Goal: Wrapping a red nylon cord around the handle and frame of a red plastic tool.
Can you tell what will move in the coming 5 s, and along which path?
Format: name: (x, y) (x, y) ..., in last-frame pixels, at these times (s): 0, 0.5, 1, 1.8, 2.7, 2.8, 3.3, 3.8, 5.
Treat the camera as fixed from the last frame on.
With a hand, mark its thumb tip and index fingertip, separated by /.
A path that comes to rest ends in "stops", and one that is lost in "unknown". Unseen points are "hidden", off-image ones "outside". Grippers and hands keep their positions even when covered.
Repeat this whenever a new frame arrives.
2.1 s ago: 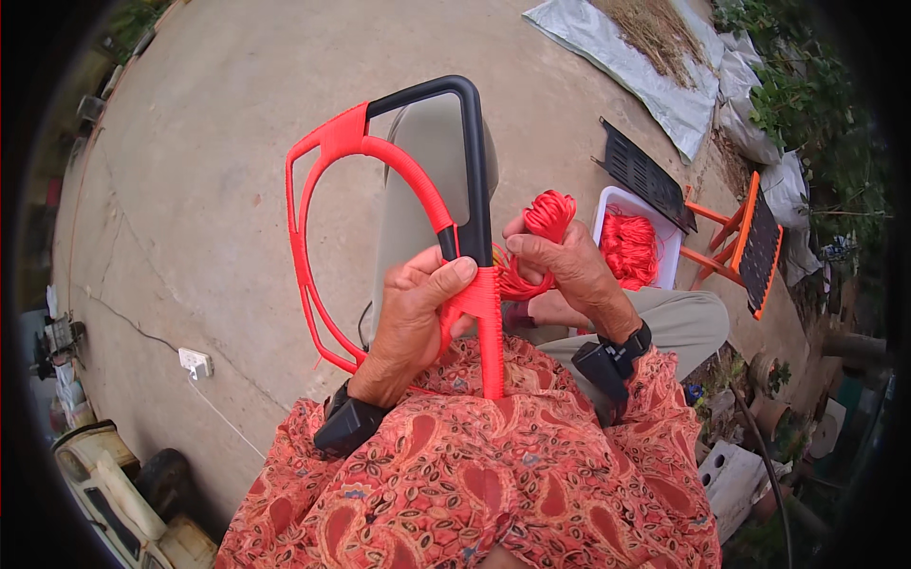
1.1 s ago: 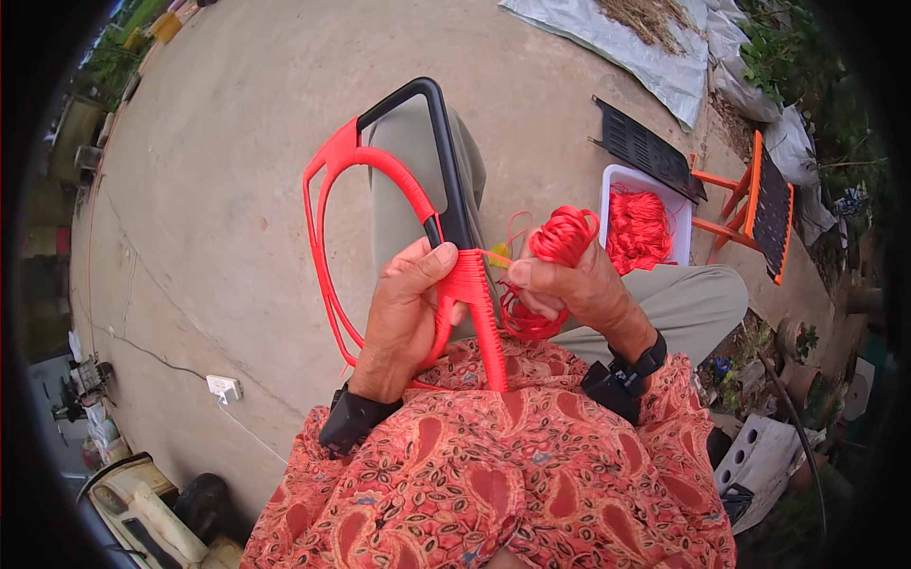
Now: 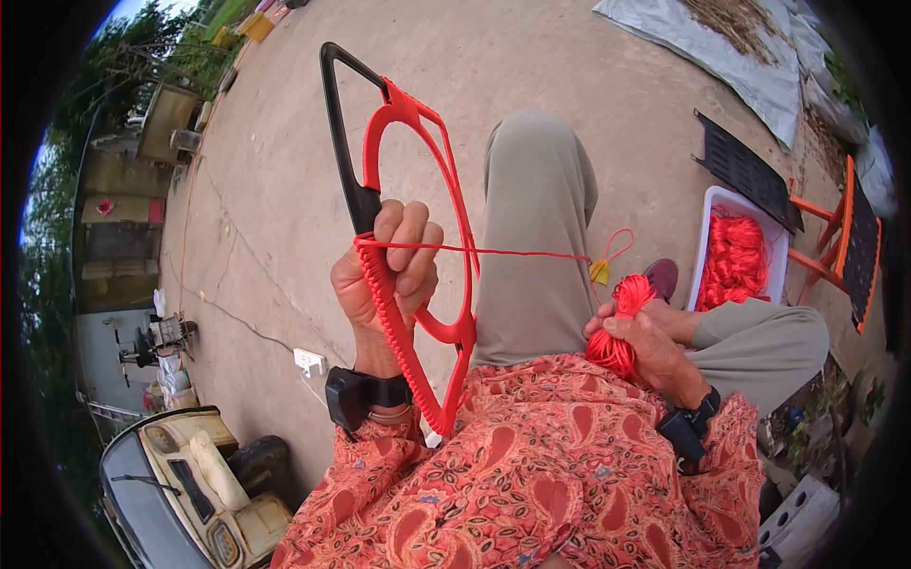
red and black cord-wrapped frame: (372, 164) (504, 172) (540, 188) (525, 188) (503, 172) (502, 175) (506, 164) (508, 169) (504, 163)
bundle of red nylon cord: (621, 324) (683, 258) (542, 240) (555, 236) (522, 260) (520, 266) (541, 234) (535, 235) (511, 233)
left hand: (363, 243)/(372, 255) (549, 233)/(561, 222) (582, 280)/(592, 273) (566, 257)/(576, 258) (574, 263)/(572, 252) (570, 253)/(569, 245) (557, 247)/(562, 235) (557, 248)/(562, 235) (571, 254)/(574, 241)
right hand: (614, 316)/(605, 317) (671, 250)/(676, 235) (580, 253)/(564, 218) (612, 297)/(612, 308) (518, 263)/(508, 245) (514, 266)/(505, 250) (493, 245)/(499, 237) (496, 255)/(478, 227) (491, 232)/(498, 223)

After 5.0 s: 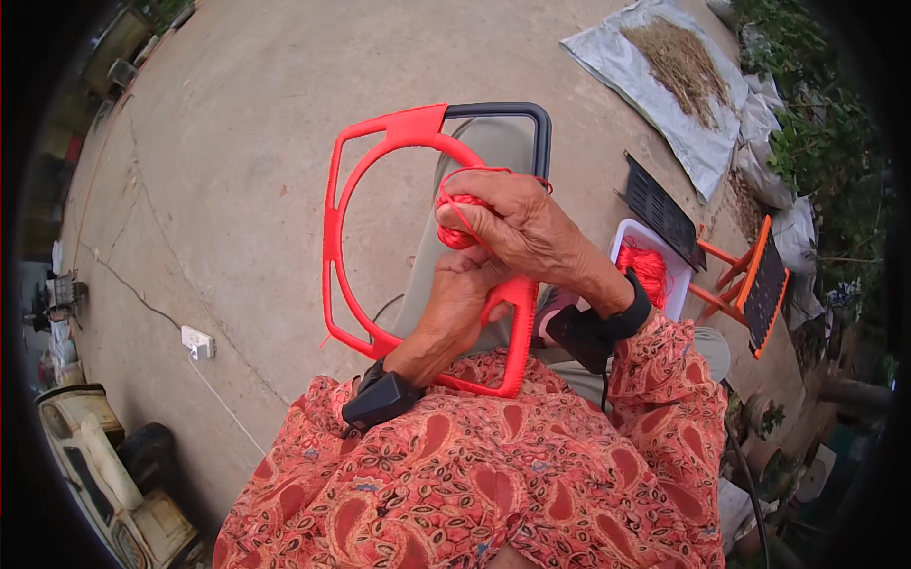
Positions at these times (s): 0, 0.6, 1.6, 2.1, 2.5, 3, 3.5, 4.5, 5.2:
red and black cord-wrapped frame: (463, 155) (470, 183) (445, 189) (449, 188) (449, 188) (445, 189) (428, 198) (402, 207) (443, 196)
bundle of red nylon cord: (467, 220) (627, 211) (726, 314) (536, 275) (633, 270) (647, 279) (636, 275) (618, 286) (544, 300)
left hand: (511, 252)/(513, 241) (504, 250)/(508, 254) (475, 239)/(483, 245) (475, 241)/(482, 246) (473, 242)/(484, 241) (471, 243)/(482, 239) (454, 251)/(467, 246) (430, 260)/(444, 257) (467, 251)/(476, 256)
right hand: (451, 215)/(454, 209) (686, 115)/(621, 128) (730, 284)/(735, 292) (516, 264)/(506, 255) (629, 233)/(632, 244) (648, 251)/(649, 259) (632, 250)/(630, 243) (621, 248)/(621, 256) (525, 261)/(527, 281)

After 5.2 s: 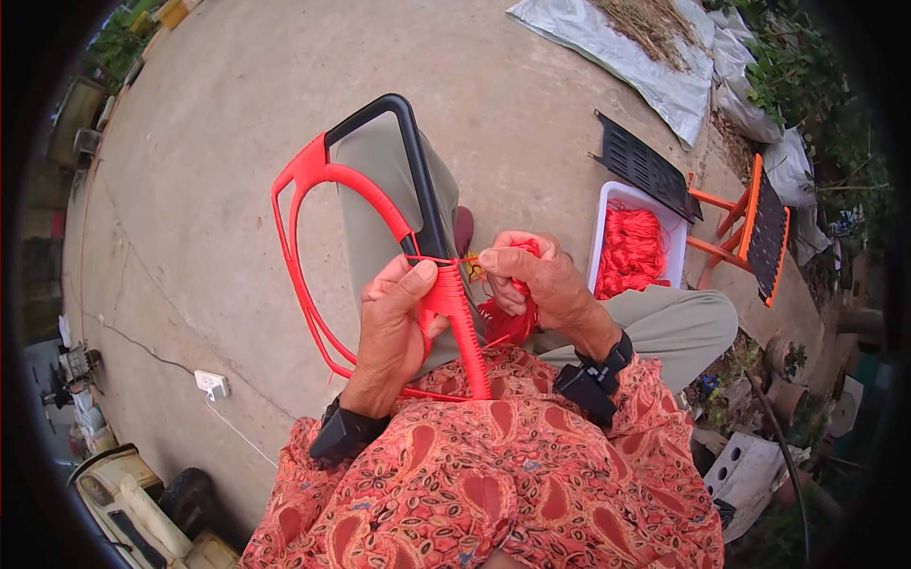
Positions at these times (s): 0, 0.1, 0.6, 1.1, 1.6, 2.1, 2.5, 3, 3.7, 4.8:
red and black cord-wrapped frame: (387, 211) (393, 208) (411, 214) (414, 211) (411, 209) (407, 213) (405, 214) (387, 205) (350, 211) (361, 223)
bundle of red nylon cord: (515, 296) (514, 291) (531, 296) (520, 278) (516, 272) (529, 318) (519, 310) (516, 305) (508, 330) (506, 262)
left hand: (422, 262)/(435, 264) (426, 261)/(440, 260) (424, 270)/(433, 272) (427, 268)/(434, 275) (452, 262)/(464, 259) (450, 262)/(461, 251) (445, 268)/(457, 252) (427, 265)/(439, 251) (388, 273)/(397, 290) (407, 300)/(417, 306)
right hand: (486, 260)/(493, 280) (496, 254)/(508, 276) (519, 255)/(532, 277) (483, 256)/(485, 268) (479, 265)/(491, 275) (520, 264)/(508, 270) (498, 276)/(504, 297) (494, 271)/(498, 287) (506, 347)/(494, 326) (475, 277)/(463, 250)

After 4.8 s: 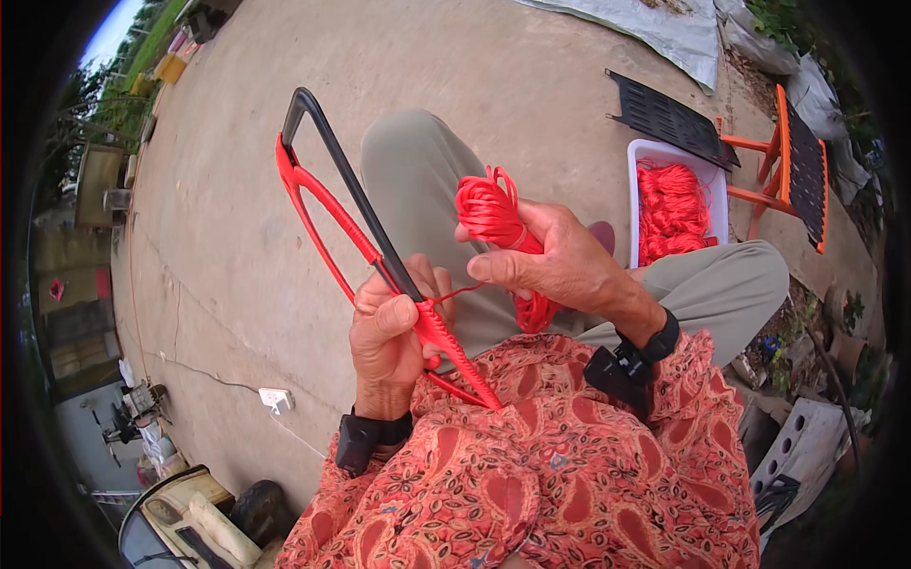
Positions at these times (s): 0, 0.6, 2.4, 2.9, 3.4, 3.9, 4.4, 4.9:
red and black cord-wrapped frame: (353, 232) (352, 236) (409, 190) (411, 192) (411, 193) (424, 188) (424, 201) (404, 207)
bundle of red nylon cord: (512, 245) (487, 274) (488, 178) (531, 213) (524, 212) (535, 193) (519, 196) (421, 225)
left hand: (408, 299)/(425, 303) (401, 302)/(424, 299) (468, 244)/(476, 233) (470, 247)/(473, 242) (467, 249)/(470, 252) (487, 274)/(497, 257) (493, 290)/(503, 268) (457, 264)/(470, 258)
right hand: (476, 266)/(470, 238) (466, 311)/(450, 292) (457, 205)/(458, 169) (514, 179)/(509, 182) (514, 191)/(504, 195) (525, 165)/(507, 167) (497, 183)/(485, 173) (440, 240)/(415, 209)

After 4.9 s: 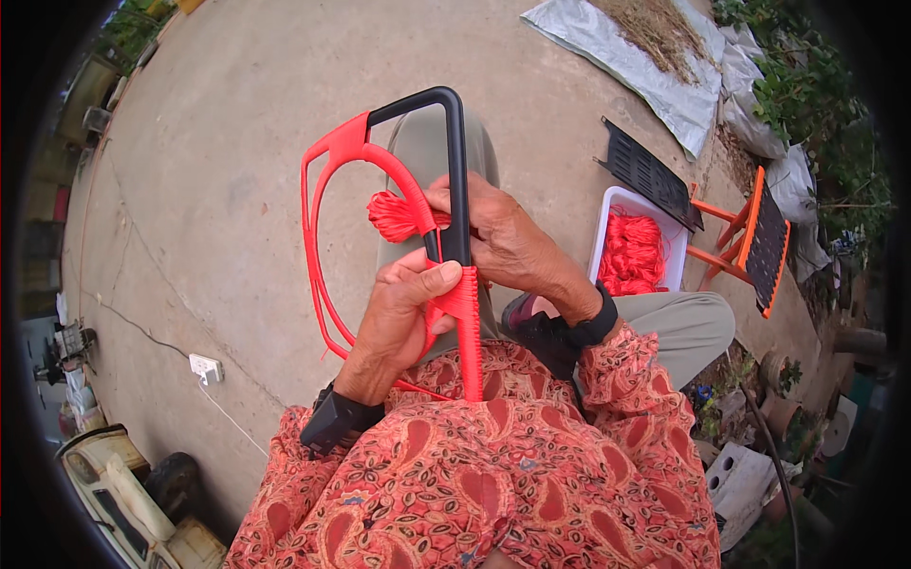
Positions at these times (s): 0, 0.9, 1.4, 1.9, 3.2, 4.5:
red and black cord-wrapped frame: (413, 193) (423, 194) (415, 193) (417, 188) (388, 167) (445, 188)
bundle of red nylon cord: (416, 216) (437, 223) (437, 223) (437, 223) (437, 223) (529, 276)
left hand: (452, 260)/(462, 258) (457, 259)/(467, 250) (451, 254)/(461, 247) (450, 251)/(463, 239) (455, 259)/(466, 251) (478, 270)/(491, 250)
right hand: (438, 233)/(422, 199) (482, 274)/(482, 262) (509, 267)/(493, 272) (514, 256)/(496, 263) (461, 238)/(464, 207) (508, 291)/(499, 283)

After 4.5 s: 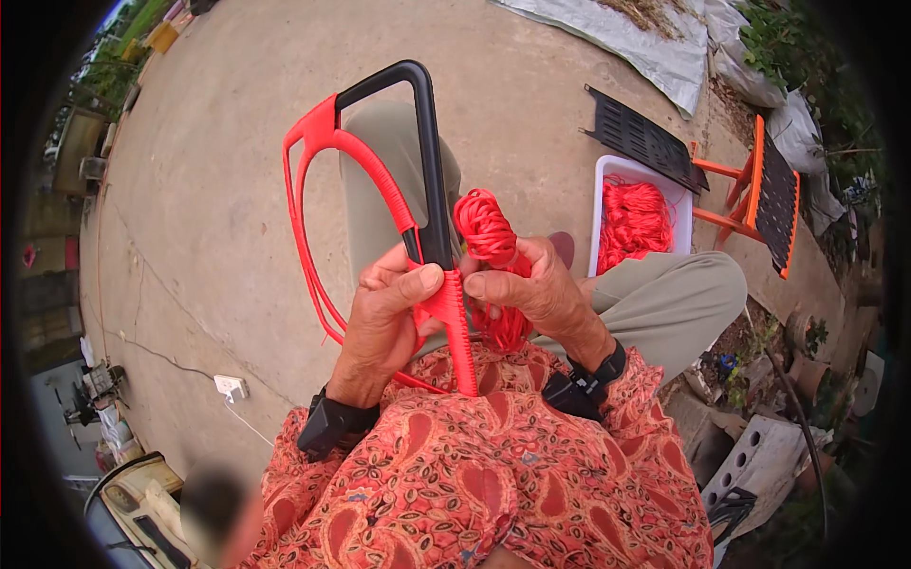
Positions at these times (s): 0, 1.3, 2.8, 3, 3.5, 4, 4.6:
red and black cord-wrapped frame: (390, 189) (392, 180) (384, 153) (397, 162) stops
bundle of red nylon cord: (495, 263) (505, 237) (457, 211) (501, 204) (506, 234) (532, 240) (738, 239)
left hand: (432, 265)/(449, 242) (411, 239)/(436, 238) (427, 236)/(419, 214) (423, 236)/(418, 221) (417, 227)/(419, 225) (419, 230)/(423, 216) (434, 241)/(443, 213)
right hand: (470, 282)/(465, 274) (474, 246)/(470, 232) (427, 238)/(445, 219) (469, 209)/(467, 196) (475, 240)/(472, 222) (525, 201)/(525, 216) (801, 206)/(780, 209)

